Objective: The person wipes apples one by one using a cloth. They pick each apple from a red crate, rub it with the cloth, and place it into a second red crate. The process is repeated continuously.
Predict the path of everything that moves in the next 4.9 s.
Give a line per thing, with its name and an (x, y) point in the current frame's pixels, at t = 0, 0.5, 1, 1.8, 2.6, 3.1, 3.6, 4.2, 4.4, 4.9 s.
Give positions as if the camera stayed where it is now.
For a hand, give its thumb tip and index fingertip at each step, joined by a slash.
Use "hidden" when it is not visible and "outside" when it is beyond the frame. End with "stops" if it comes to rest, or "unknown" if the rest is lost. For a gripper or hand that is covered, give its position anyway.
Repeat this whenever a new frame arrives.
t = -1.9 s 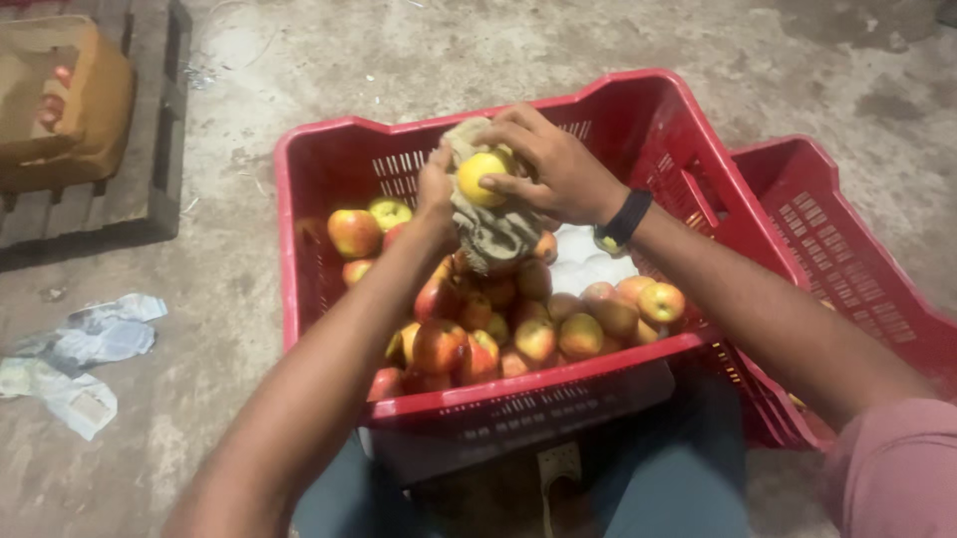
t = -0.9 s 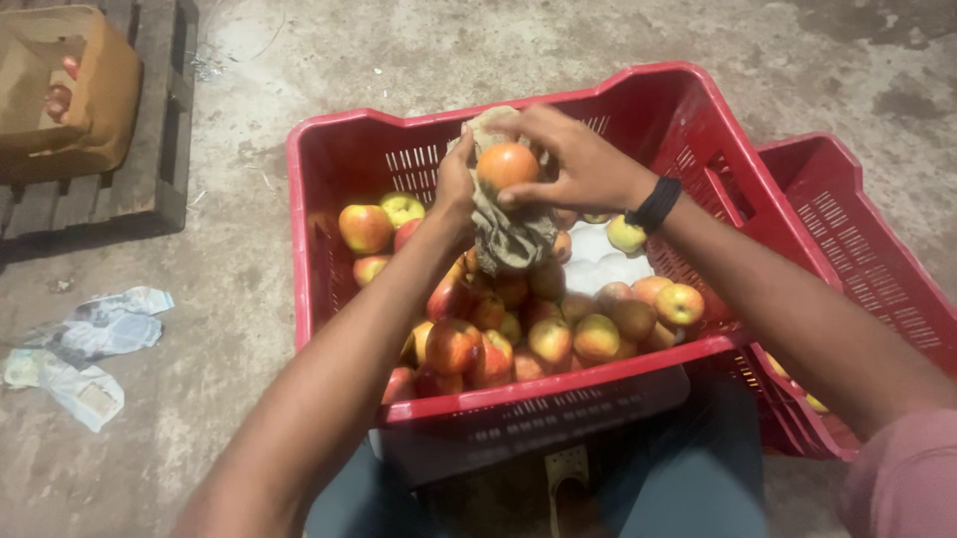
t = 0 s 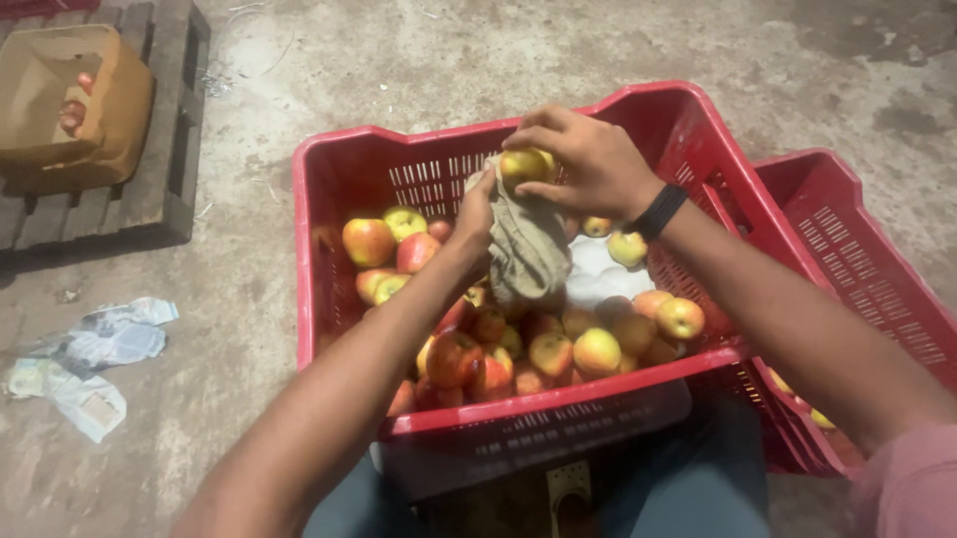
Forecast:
beige cloth: (525, 242) (524, 235) (524, 241) (492, 175) (450, 167) (474, 174) (491, 199) (509, 223) (502, 225) (510, 232)
yellow-red apple: (526, 167) (517, 173) (516, 182) (663, 119) hidden hidden hidden hidden hidden hidden
large yellow-red apple: hidden hidden hidden (518, 273) (518, 273) (515, 227) (511, 165) (510, 167) (500, 191) (507, 191)
left hand: (487, 165)/(521, 164) (477, 160)/(522, 161) (479, 162)/(520, 162) (446, 121)/(489, 116) (429, 140)/(431, 135) (447, 143)/(459, 135) (449, 147)/(487, 151) (471, 139)/(516, 147) (472, 151)/(515, 166) (473, 163)/(512, 169)
right hand: (520, 192)/(510, 143) (519, 208)/(510, 143) (525, 210)/(499, 157) (649, 157)/(649, 100) (869, 166)/(879, 149) (506, 287)/(483, 277) (544, 186)/(521, 136) (525, 216)/(512, 156) (516, 212)/(504, 164) (523, 204)/(508, 167)

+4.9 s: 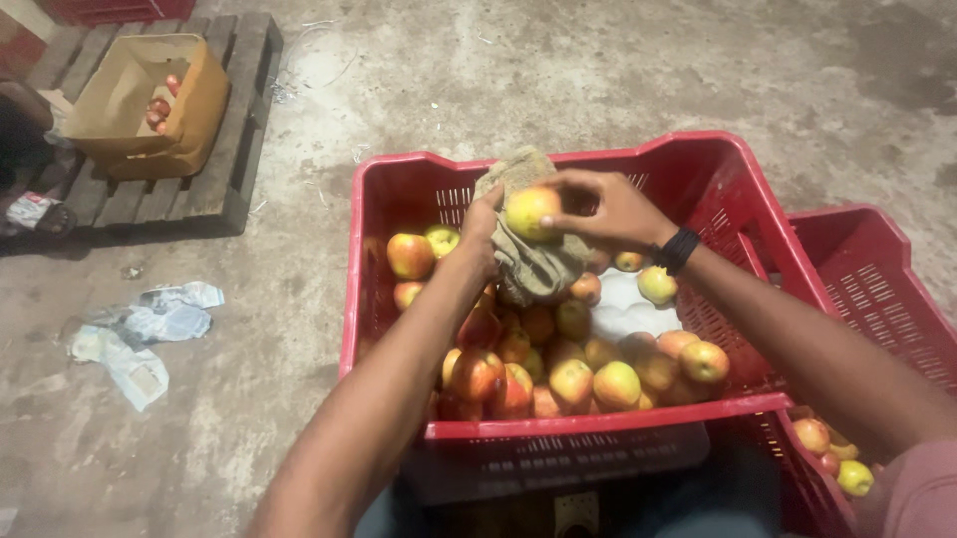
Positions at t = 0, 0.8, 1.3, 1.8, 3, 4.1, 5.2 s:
left hand: (503, 183)/(539, 191) (499, 189)/(541, 196) (506, 196)/(545, 207) (494, 182)/(537, 189) (484, 177)/(539, 180) (490, 175)/(545, 181) (499, 174)/(542, 171)
right hand: (546, 226)/(535, 190) (548, 227)/(540, 179) (541, 228)/(531, 196) (548, 212)/(540, 168) (551, 235)/(535, 181) (548, 187)/(528, 161) (547, 242)/(531, 172)

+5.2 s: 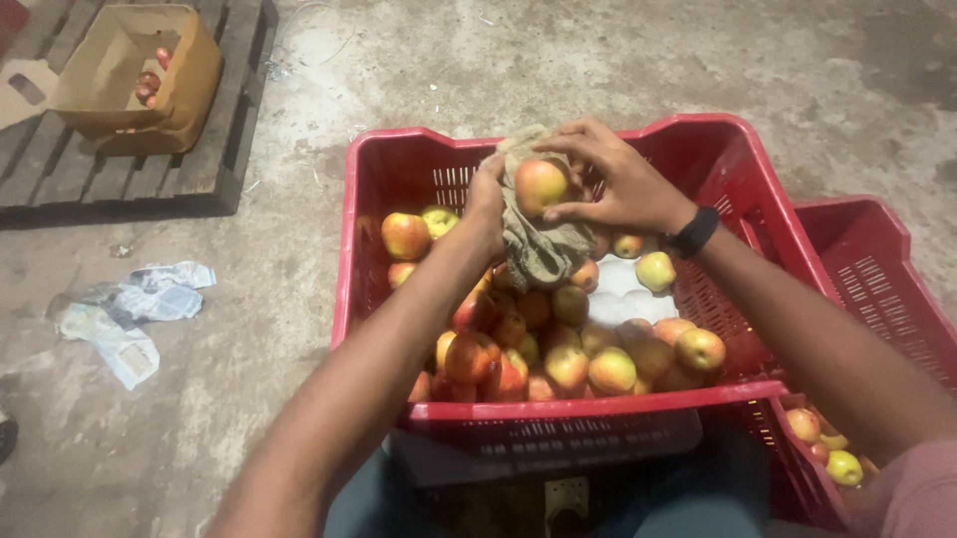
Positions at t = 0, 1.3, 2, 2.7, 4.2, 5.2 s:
large yellow-red apple: (541, 185) (554, 165) (547, 187) (554, 193) (559, 212) (548, 180)
left hand: (502, 155)/(546, 153) (504, 152)/(557, 159) (505, 154)/(556, 160) (511, 154)/(558, 169) (516, 160)/(560, 166) (505, 151)/(550, 157)
right hand: (550, 225)/(536, 151) (540, 202)/(551, 135) (548, 220)/(522, 151) (559, 227)/(528, 163) (567, 247)/(530, 188) (544, 221)/(523, 152)

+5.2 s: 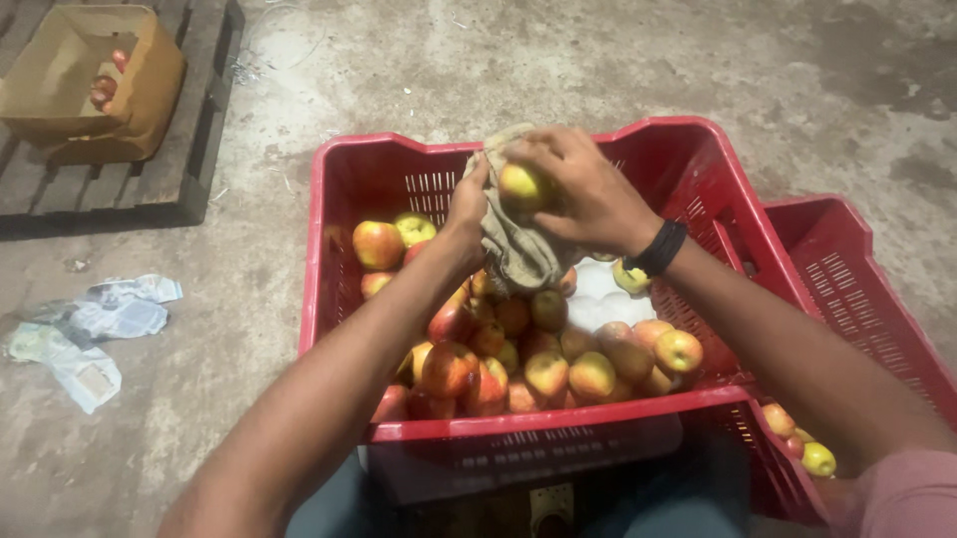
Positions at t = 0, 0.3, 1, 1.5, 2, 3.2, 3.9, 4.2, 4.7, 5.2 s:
beige cloth: (516, 233) (520, 243) (528, 234) (530, 230) (548, 249) (532, 249) (536, 240) (509, 195) (517, 205) (530, 219)
large yellow-red apple: (525, 185) (516, 199) (535, 173) (541, 172) (527, 162) (528, 195) (522, 185) (550, 182) (546, 174) (525, 173)
left hand: (482, 156)/(527, 162) (475, 153)/(523, 159) (493, 150)/(537, 160) (478, 146)/(533, 151) (493, 165)/(553, 174) (483, 161)/(541, 173) (482, 158)/(532, 167) (460, 144)/(508, 147) (465, 133)/(522, 134) (464, 139)/(526, 133)
right hand: (521, 227)/(499, 158) (517, 228)/(501, 165) (514, 210)/(515, 125) (535, 205)/(524, 142) (517, 203)/(523, 102) (528, 228)/(513, 165) (531, 212)/(520, 146) (559, 215)/(543, 148) (553, 206)/(527, 130) (534, 208)/(531, 135)

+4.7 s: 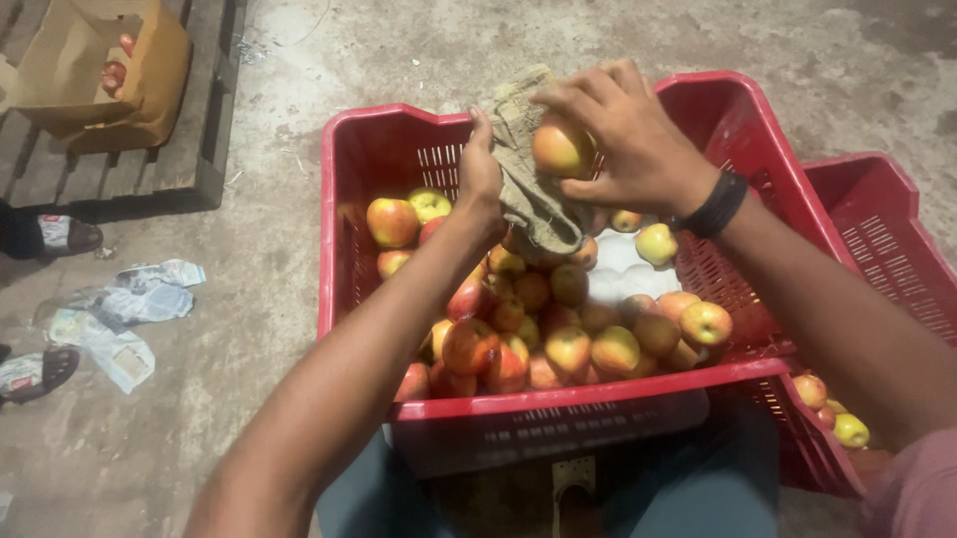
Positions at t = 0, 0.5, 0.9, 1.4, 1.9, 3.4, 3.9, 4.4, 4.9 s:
beige cloth: (531, 182) (545, 197) (537, 187) (535, 205) (512, 141) (514, 146) (532, 161) (516, 184) (530, 190)
large yellow-red apple: (562, 148) (539, 147) (575, 130) (544, 158) (842, 45) hidden hidden hidden hidden
small red-yellow apple: hidden hidden hidden hidden hidden hidden (593, 93) (511, 153) (532, 158)
left hand: (474, 108)/(535, 107) (474, 115)/(539, 106) (482, 119)/(543, 121) (489, 126)/(535, 124) (459, 85)/(512, 84) (464, 104)/(488, 103) (502, 114)/(537, 116) (487, 118)/(532, 115) (492, 119)/(537, 124)
right hand: (570, 182)/(541, 100) (550, 185)/(545, 105) (571, 165)/(563, 95) (554, 194)/(535, 127) (806, 99)/(855, 47) (533, 244)/(517, 231) (600, 129)/(599, 61) (505, 182)/(488, 126) (533, 139)/(533, 126)

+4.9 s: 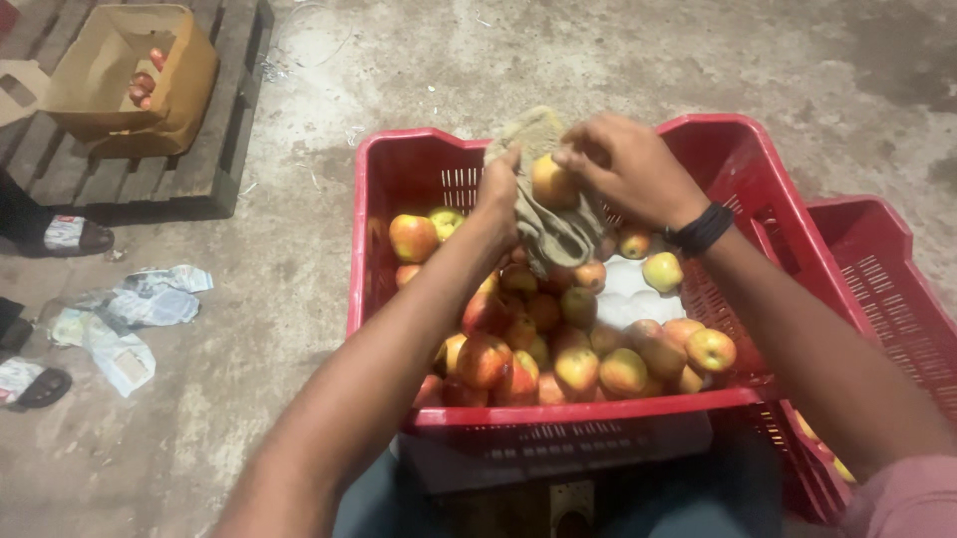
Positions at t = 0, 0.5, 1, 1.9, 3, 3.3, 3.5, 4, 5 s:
beige cloth: (549, 209) (569, 210) (557, 213) (536, 206) (549, 207) (548, 202) (543, 203) (539, 201) (545, 213)
small red-yellow apple: (555, 179) (555, 161) (554, 180) (533, 172) (562, 201) (539, 168) (543, 170) (533, 168) (552, 175)
left hand: (517, 142)/(558, 148) (520, 145)/(563, 147) (507, 149)/(547, 144) (492, 152)/(537, 151) (504, 147)/(544, 138) (492, 146)/(535, 144) (502, 149)/(546, 149) (495, 144)/(539, 140) (507, 151)/(537, 156)
right hand: (561, 161)/(560, 150) (574, 152)/(564, 150) (561, 189)/(539, 158) (555, 195)/(544, 146) (576, 202)/(547, 170) (558, 179)/(549, 140) (546, 181)/(553, 156) (539, 196)/(544, 142) (539, 196)/(532, 158)

